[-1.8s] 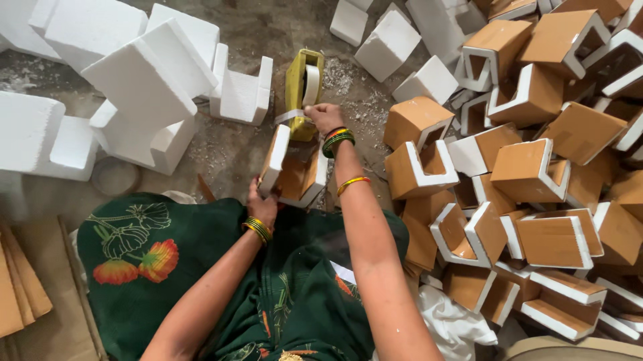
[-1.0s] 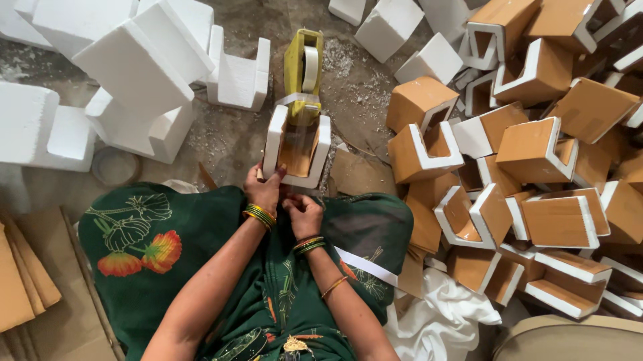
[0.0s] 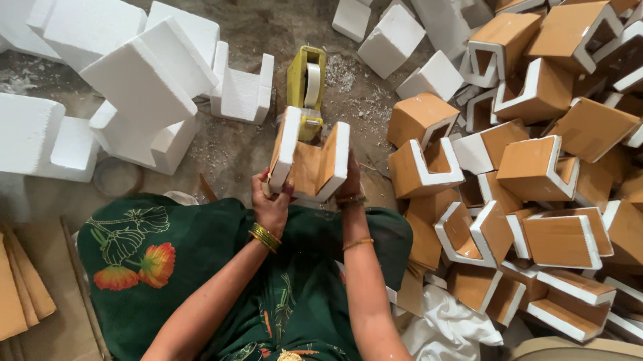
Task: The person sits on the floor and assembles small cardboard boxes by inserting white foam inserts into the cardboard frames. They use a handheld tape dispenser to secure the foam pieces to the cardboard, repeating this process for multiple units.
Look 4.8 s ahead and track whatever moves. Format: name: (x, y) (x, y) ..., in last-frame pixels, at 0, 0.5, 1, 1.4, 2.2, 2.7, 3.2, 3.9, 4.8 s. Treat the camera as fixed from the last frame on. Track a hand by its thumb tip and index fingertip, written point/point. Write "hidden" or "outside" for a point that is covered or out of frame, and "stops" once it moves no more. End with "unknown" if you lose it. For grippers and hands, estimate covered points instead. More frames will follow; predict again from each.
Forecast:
cardboard-covered U-shaped foam piece: (308, 158) (304, 195) (295, 198) (329, 241) (327, 276) (343, 246) (353, 236) hidden hidden
white U-shaped foam insert: (148, 80) (148, 80) (148, 80) (148, 80) (148, 80) (148, 80) (148, 80) (148, 80) (107, 62)
left hand: (291, 183)/(273, 171) (288, 224)/(264, 213) (282, 222)/(262, 214) (296, 239)/(297, 220) (305, 263)/(323, 257) (314, 229)/(321, 204) (313, 224)/(320, 211) (338, 228)/(306, 203) (106, 103)/(22, 77)
right hand: (351, 146)/(331, 141) (328, 142)/(310, 150) (295, 151)/(291, 160) (348, 177)/(338, 181) (323, 226)/(329, 226) (398, 199)/(368, 206) (365, 222)/(363, 207) (384, 254)/(376, 240) (399, 187)/(398, 183)

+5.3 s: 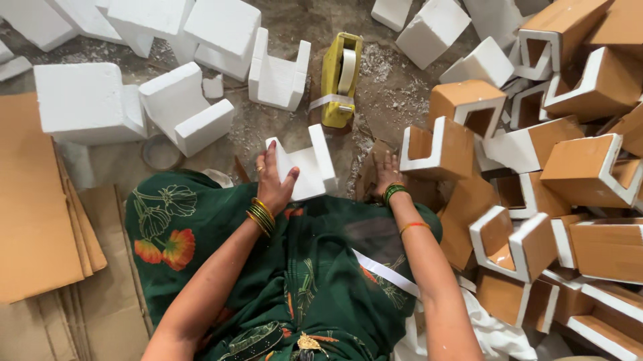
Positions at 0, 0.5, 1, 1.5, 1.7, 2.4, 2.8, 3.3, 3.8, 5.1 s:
white U-shaped foam insert: (303, 165) (294, 143) (231, 118) (325, 166) (326, 179) (326, 155) (320, 159) (332, 162) (337, 194) (342, 146)
long brown cardboard strip: (387, 175) (452, 130) (383, 158) (315, 173) (302, 172) (313, 167) (338, 155) (351, 155) (345, 165) hidden
cardboard-covered U-shaped foam piece: (438, 150) (500, 117) (429, 158) stops
cardboard-covered U-shaped foam piece: (466, 107) (476, 86) (434, 85) stops
left hand: (295, 172)/(269, 142) (262, 159)/(253, 144) (250, 160)/(237, 142) (295, 161)/(278, 142) (284, 178)/(261, 149) (272, 166)/(262, 155) (290, 165)/(276, 154) (296, 173)/(309, 157) (310, 215)/(315, 215) (336, 183)/(333, 166)
right hand: (375, 193)/(378, 154) (454, 141)/(458, 134) (364, 185)/(366, 177) (365, 169)/(377, 157) (352, 182)/(362, 173) (336, 177)/(359, 174) (330, 177)/(352, 169) (330, 173)/(349, 167) (365, 160)/(369, 146) (458, 206)/(478, 207)

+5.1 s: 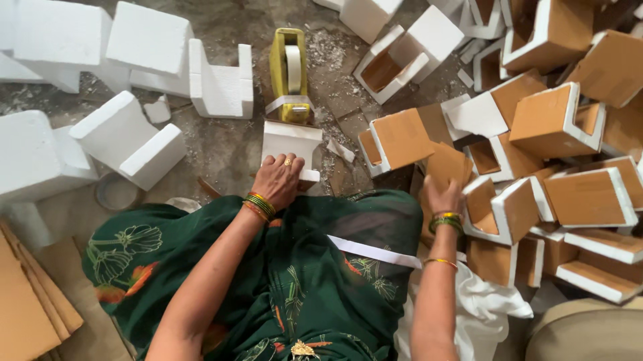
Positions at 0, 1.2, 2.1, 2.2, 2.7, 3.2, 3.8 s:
white U-shaped foam insert: (291, 152) (275, 144) (288, 141) (285, 148) (295, 149) stops
brown cardboard liner sheet: (447, 170) (301, 131) (289, 137) (286, 141) (295, 145) (297, 153) (294, 154)
left hand: (304, 182)/(298, 165) (275, 167)/(258, 129) (286, 177)/(264, 144) (286, 177)/(263, 145) (275, 152)/(257, 140) (281, 158)/(260, 133) (280, 148)/(270, 129)
right hand: (432, 179)/(451, 177) (291, 156)/(298, 153) (280, 150)/(284, 152) (285, 145)/(287, 147) (318, 143)/(323, 111) (310, 150)/(316, 152) (297, 147)/(307, 129)

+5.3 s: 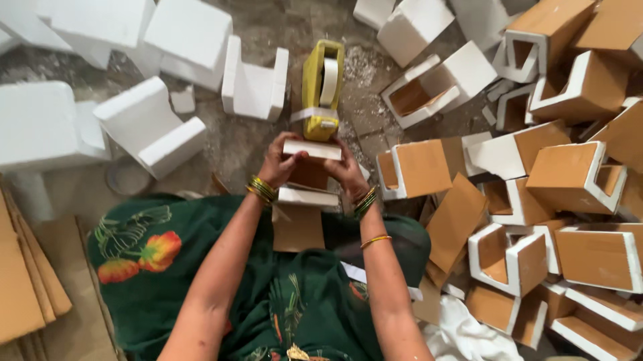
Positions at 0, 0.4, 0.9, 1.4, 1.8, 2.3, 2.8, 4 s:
white U-shaped foam insert: (310, 173) (311, 175) (309, 183) (314, 179) (313, 182) (314, 185) stops
brown cardboard liner sheet: (309, 174) (311, 175) (308, 183) (316, 180) (315, 182) (315, 185) (319, 184) (312, 187)
left hand: (305, 152)/(300, 139) (305, 154)/(300, 131) (294, 165)/(303, 146) (310, 159)/(318, 142) (312, 166)/(320, 147) (315, 176)/(314, 150) (308, 167)/(306, 148) (298, 174)/(302, 148)
right hand: (330, 164)/(333, 142) (323, 153)/(329, 139) (331, 173)/(328, 149) (339, 166)/(337, 140) (332, 113)/(334, 108) (324, 187)/(323, 182) (339, 147)/(337, 145) (338, 176)/(329, 156)

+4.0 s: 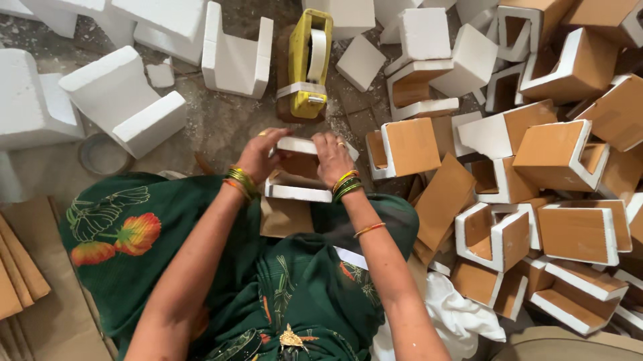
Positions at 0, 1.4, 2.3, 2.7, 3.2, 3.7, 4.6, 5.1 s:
white U-shaped foam insert: (300, 169) (306, 166) (304, 175) (303, 178) (322, 165) (310, 182) (297, 170) (296, 171)
long brown cardboard strip: (286, 216) (293, 212) (290, 219) (288, 218) (322, 168) (319, 150) (307, 140) (309, 142)
brown cardboard liner sheet: (299, 168) (298, 167) (304, 176) (304, 180) (337, 163) (310, 185) (297, 171) (296, 171)
left hand: (285, 155)/(290, 128) (292, 153)/(295, 127) (299, 158)/(302, 128) (299, 166)/(293, 141) (289, 138)/(277, 137) (307, 164)/(315, 145) (301, 152)/(307, 132) (298, 151)/(305, 139)
right hand: (326, 158)/(316, 137) (308, 160)/(310, 162) (295, 142)/(295, 131) (293, 147)/(298, 132) (336, 154)/(355, 150) (315, 167)/(335, 131) (314, 144)/(315, 125) (321, 110)/(319, 106)

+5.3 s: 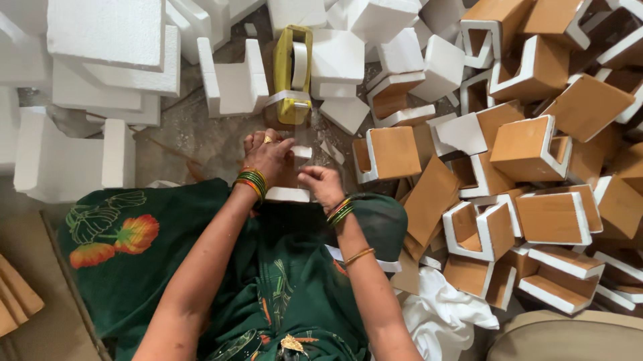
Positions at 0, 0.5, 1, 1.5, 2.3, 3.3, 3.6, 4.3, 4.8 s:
long brown cardboard strip: (299, 146) (299, 146) (298, 146) (298, 144) (301, 147) (300, 147) (304, 151) (288, 149) (284, 156)
brown cardboard liner sheet: (287, 174) (295, 174) (295, 175) (295, 175) (291, 177) (280, 180) (276, 181) (290, 180) (293, 186)
left hand: (289, 156)/(293, 143) (298, 155)/(286, 138) (290, 155)/(282, 136) (287, 147)/(280, 135) (276, 158)/(280, 141) (285, 159)/(280, 141) (288, 159)/(283, 141) (286, 160)/(275, 136) (283, 175)/(278, 152)
right hand: (301, 175)/(300, 170) (306, 166)/(306, 165) (292, 141)/(290, 145) (301, 165)/(304, 142) (311, 91)/(311, 91) (283, 168)/(283, 163) (283, 171)/(281, 165) (279, 144)/(288, 143) (280, 149)/(282, 143)

